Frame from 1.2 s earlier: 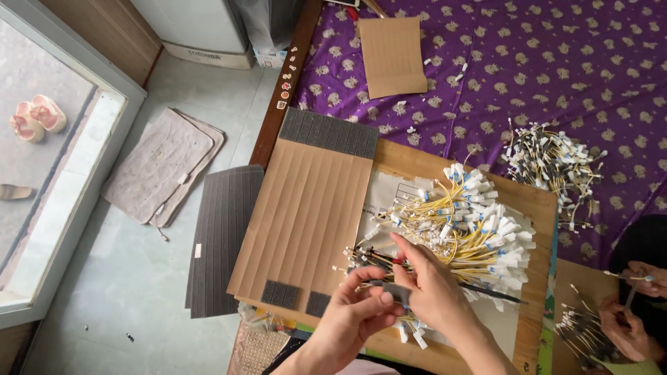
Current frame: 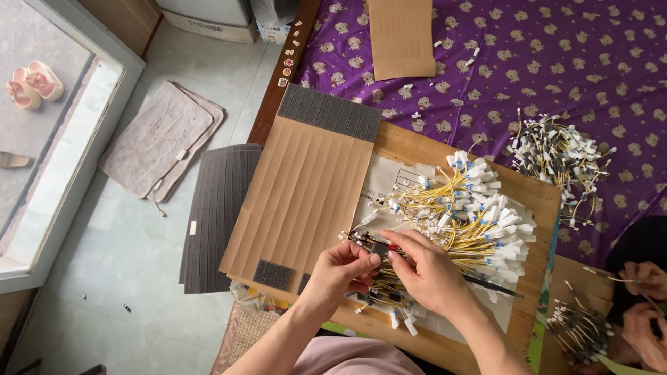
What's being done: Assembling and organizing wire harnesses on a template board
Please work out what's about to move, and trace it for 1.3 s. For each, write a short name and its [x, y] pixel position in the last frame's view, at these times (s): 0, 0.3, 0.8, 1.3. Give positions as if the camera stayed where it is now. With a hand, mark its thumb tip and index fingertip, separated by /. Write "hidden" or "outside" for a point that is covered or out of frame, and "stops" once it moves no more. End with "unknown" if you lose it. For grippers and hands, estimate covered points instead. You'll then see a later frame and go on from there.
small dark gray foam piece: [379, 250] [379, 251] [378, 251] [386, 273]
left hand: [378, 257]/[365, 266] [375, 255]/[364, 265] [373, 258]/[375, 289] [385, 280]/[395, 258]
right hand: [392, 254]/[382, 233] [391, 254]/[381, 233] [394, 253]/[392, 247] [402, 269]/[399, 272]

